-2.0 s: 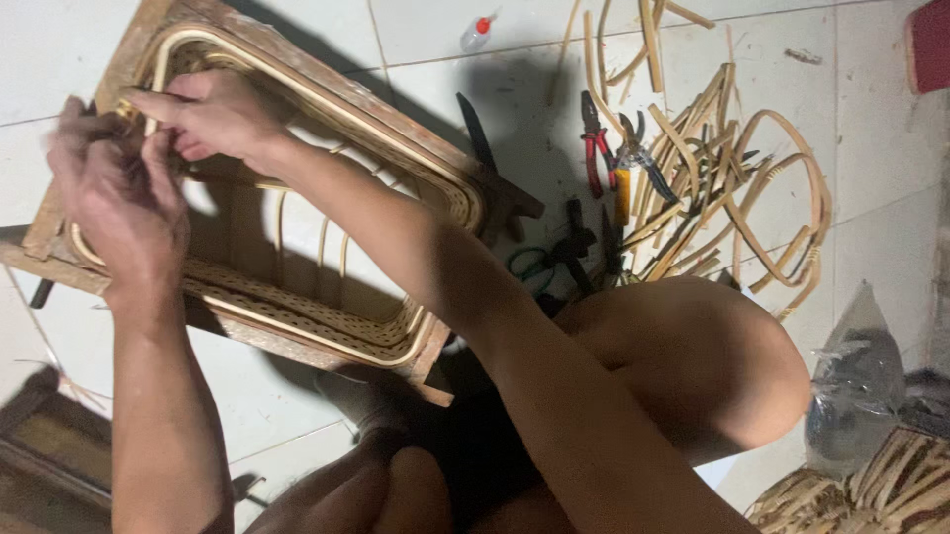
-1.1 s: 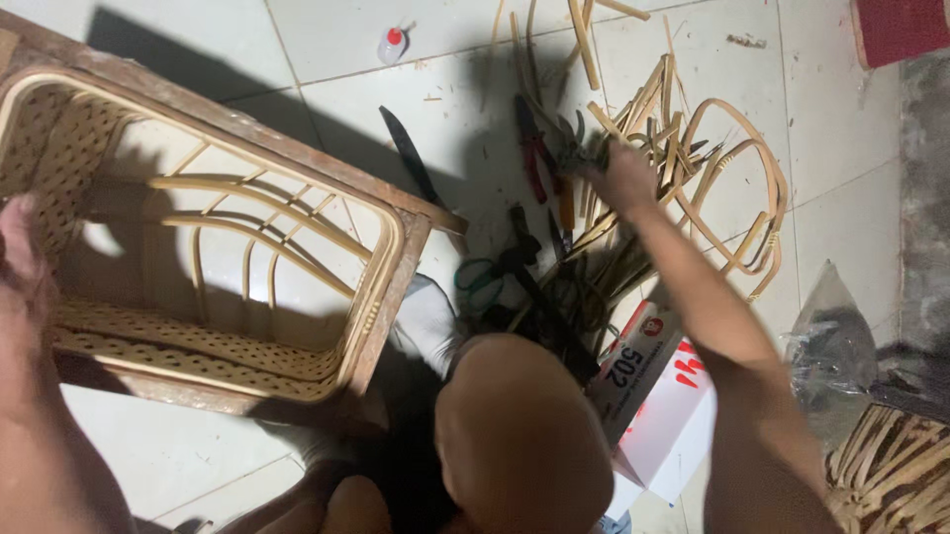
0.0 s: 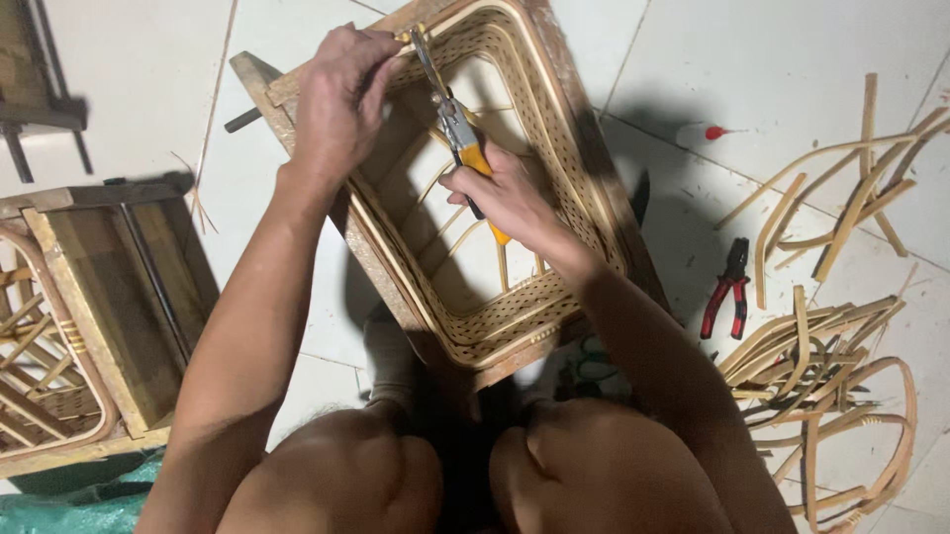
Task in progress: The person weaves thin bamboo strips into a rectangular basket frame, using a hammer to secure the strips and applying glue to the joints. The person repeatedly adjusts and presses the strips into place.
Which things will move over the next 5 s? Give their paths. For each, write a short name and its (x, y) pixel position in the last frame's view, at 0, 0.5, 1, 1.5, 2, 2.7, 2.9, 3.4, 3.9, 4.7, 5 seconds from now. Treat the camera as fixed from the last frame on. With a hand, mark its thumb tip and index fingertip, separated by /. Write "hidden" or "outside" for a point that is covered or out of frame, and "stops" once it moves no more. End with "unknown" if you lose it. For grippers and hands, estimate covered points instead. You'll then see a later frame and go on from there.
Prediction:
rectangular woven basket in wooden frame: (468, 185) (446, 178) (443, 183) (460, 185) (474, 180) (471, 195) (464, 194) (468, 186) (473, 187) (476, 183) (484, 182)
yellow-handled pruning shears: (460, 133) (437, 126) (440, 123) (449, 117) (797, 310) (750, 367) stops
left hand: (397, 61)/(396, 44) (388, 57)/(387, 39) (392, 54)/(388, 35) (401, 56)/(401, 39) (428, 76)/(423, 59) (427, 67)/(401, 57) (418, 72)/(401, 53) (430, 82)/(426, 61) (436, 80)/(431, 64) (440, 84)/(425, 68) (439, 82)/(425, 81)
right hand: (454, 179)/(452, 159) (437, 176)/(436, 149) (441, 170)/(451, 99) (456, 166)/(448, 123) (773, 331)/(830, 321) (527, 116)/(507, 123) (422, 23)/(419, 38) (434, 45)/(439, 52) (434, 50)/(434, 53) (367, 238)/(384, 227) (370, 235)/(381, 230)

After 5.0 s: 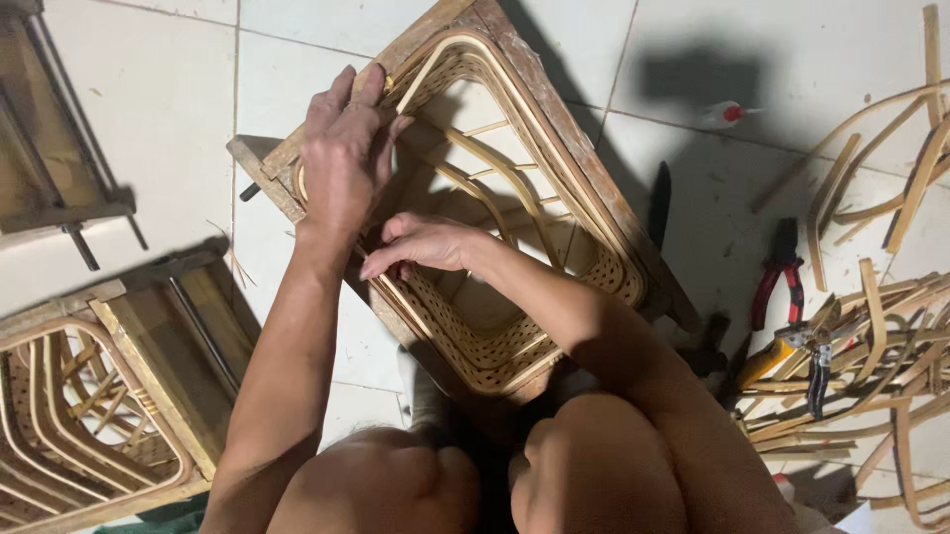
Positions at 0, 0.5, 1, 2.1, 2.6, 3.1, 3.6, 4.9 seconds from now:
rectangular woven basket in wooden frame: (463, 205) (473, 219) (471, 223) (478, 220) (474, 225) (480, 224) (482, 227) (468, 217)
left hand: (400, 117)/(386, 119) (397, 114)/(389, 106) (407, 123)/(388, 82) (409, 130)/(395, 93) (406, 123)/(389, 88) (406, 127)/(391, 91) (406, 125)/(391, 90) (377, 119)/(379, 90)
right hand: (367, 271)/(380, 262) (376, 266)/(383, 262) (576, 147)/(527, 138) (566, 160)/(517, 165) (566, 157)/(519, 148) (371, 283)/(383, 271) (386, 262)/(384, 253) (544, 160)/(507, 145)

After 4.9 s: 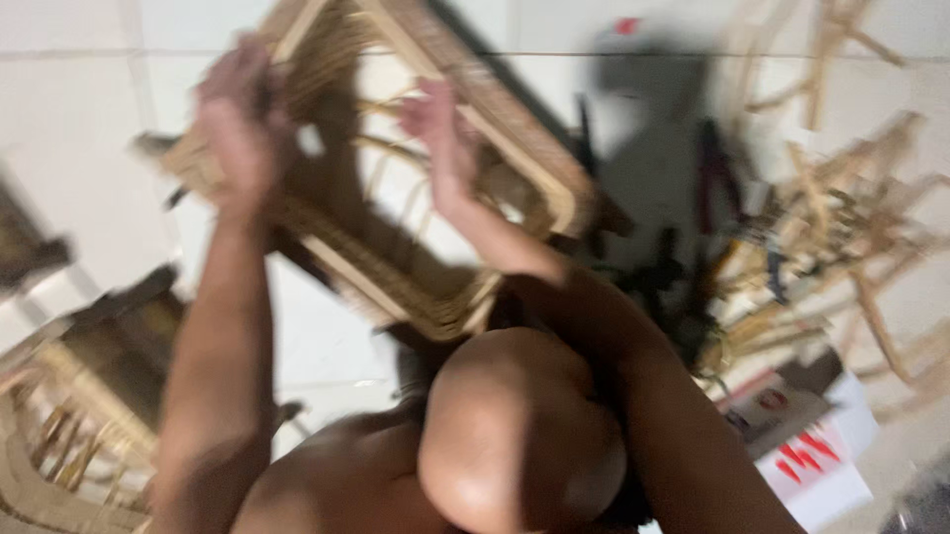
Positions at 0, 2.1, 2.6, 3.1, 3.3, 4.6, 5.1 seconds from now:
rectangular woven basket in wooden frame: (393, 163) (376, 178) (369, 178) (368, 178) (375, 183) (360, 187) (326, 171)
dark metal hammer: (653, 289) (653, 289) (653, 289) (653, 289) (653, 289) (653, 289) (617, 227)
arched bamboo strip: hidden hidden (463, 148) (448, 135) (456, 137) (331, 106) (331, 106)
left hand: (270, 76)/(264, 45) (226, 87)/(228, 85) (254, 73)/(250, 68) (252, 91)/(265, 64) (256, 93)/(271, 68) (225, 205)/(198, 222) (238, 273)/(203, 284)

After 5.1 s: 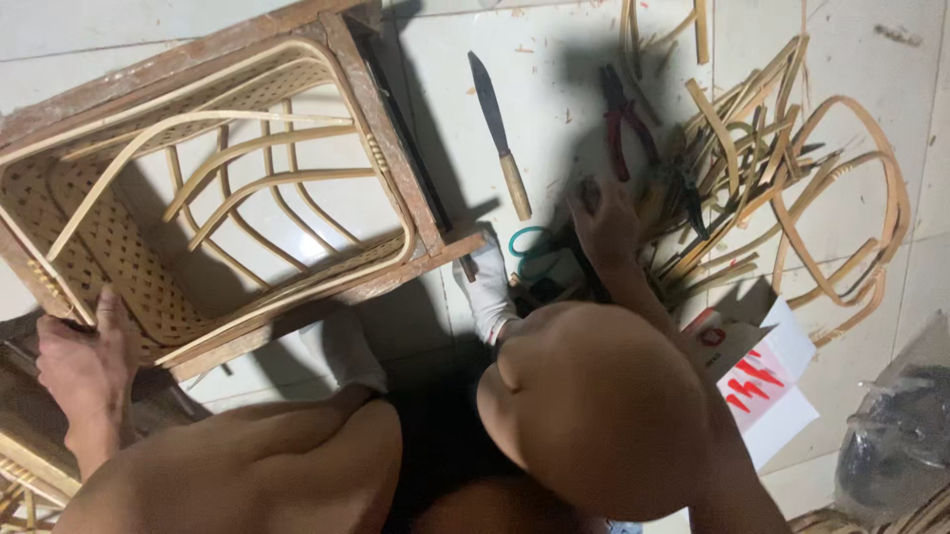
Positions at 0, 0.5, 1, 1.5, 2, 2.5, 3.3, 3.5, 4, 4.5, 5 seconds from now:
rectangular woven basket in wooden frame: (215, 193) (219, 205) (223, 194) (240, 186) (196, 212) (179, 217) (203, 218) (207, 209) (202, 206) (245, 213) (238, 216)
dark metal hammer: (502, 229) (423, 162) (292, 52) (138, 274) outside outside outside outside outside (127, 384) (203, 382)
left hand: (116, 312)/(79, 328) (135, 319)/(95, 334) (116, 296)/(67, 319) (106, 291)/(67, 307) (93, 289)/outside (86, 291)/outside (72, 275)/(39, 289) (71, 275)/(34, 289) (68, 265)/(27, 281) (114, 289)/(89, 297) (106, 296)/(58, 306)
right hand: (568, 199)/(592, 185) (593, 250)/(606, 227) (355, 95)/(342, 91) (101, 255)/(100, 301) outside outside outside outside outside (132, 408)/(108, 367) (217, 389)/(202, 356)

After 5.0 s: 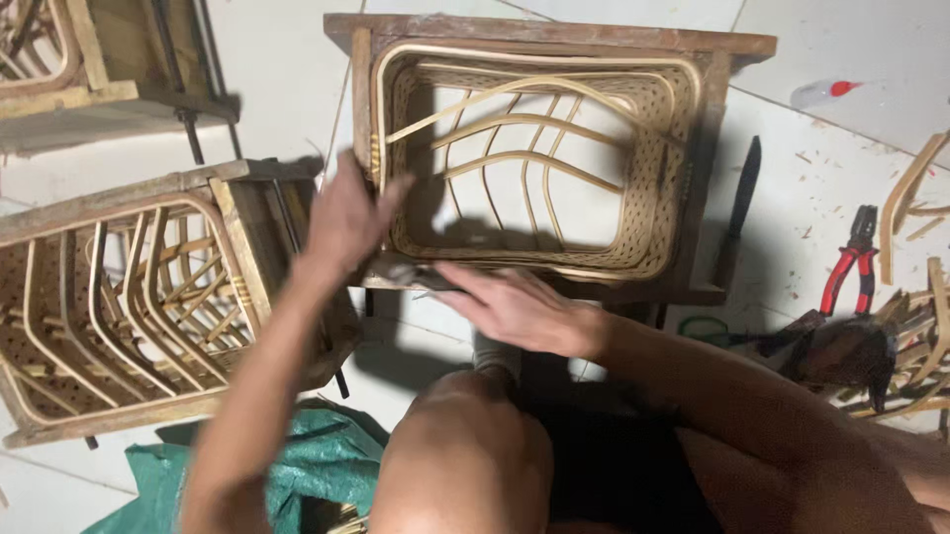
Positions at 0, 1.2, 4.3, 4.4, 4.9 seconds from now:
rectangular woven basket in wooden frame: (534, 160) (526, 160) (524, 137) (520, 146) (509, 138)
dark metal hammer: (423, 279) (784, 223) (838, 261) stops
left hand: (407, 169)/(357, 157) (573, 300)/(548, 261) (387, 163)/(354, 144) (387, 158)/(360, 138) (398, 150)/(379, 121)
right hand: (455, 292)/(445, 258) (774, 252)/(775, 219) outside (465, 5)/(447, 7) (393, 60)/(372, 43)

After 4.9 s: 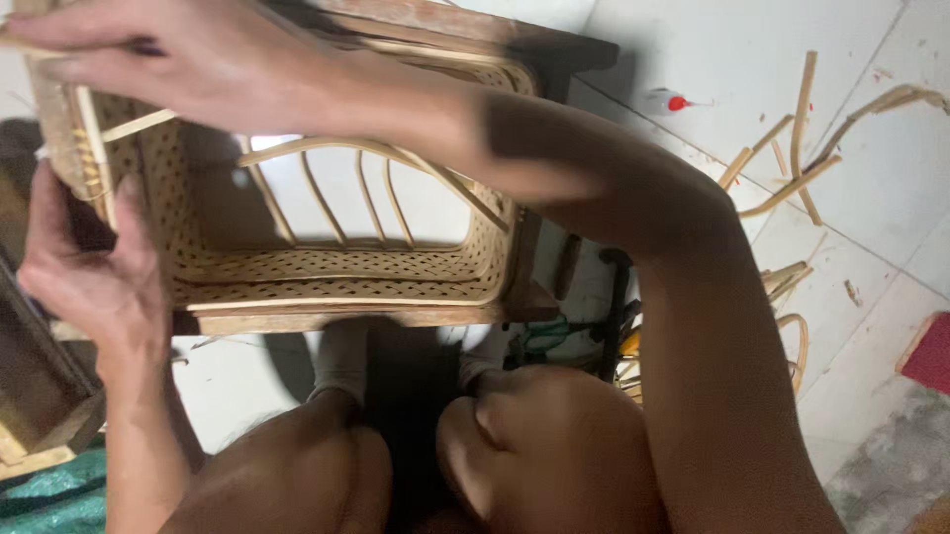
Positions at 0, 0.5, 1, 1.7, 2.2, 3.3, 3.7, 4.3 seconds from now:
rectangular woven basket in wooden frame: (312, 171) (310, 171) (352, 160) (371, 143) (375, 169) (374, 163) (396, 161) (337, 169)
arched bamboo strip: (378, 148) (335, 94) (342, 79) stops
left hand: (131, 201)/(85, 159) (131, 190)/(81, 152) (115, 211)/(84, 153) (169, 201)/(112, 207) (386, 339)/(372, 258) (375, 306)/(375, 278) (378, 309)/(375, 278) (264, 328)/(239, 319)
right hand: (74, 80)/(23, 44) (107, 153)/(79, 158) (137, 179)/(117, 164) (428, 225)/(435, 189) (585, 287)/(599, 270) (446, 322)/(443, 282) (452, 317)/(453, 280) (661, 249)/(666, 239)

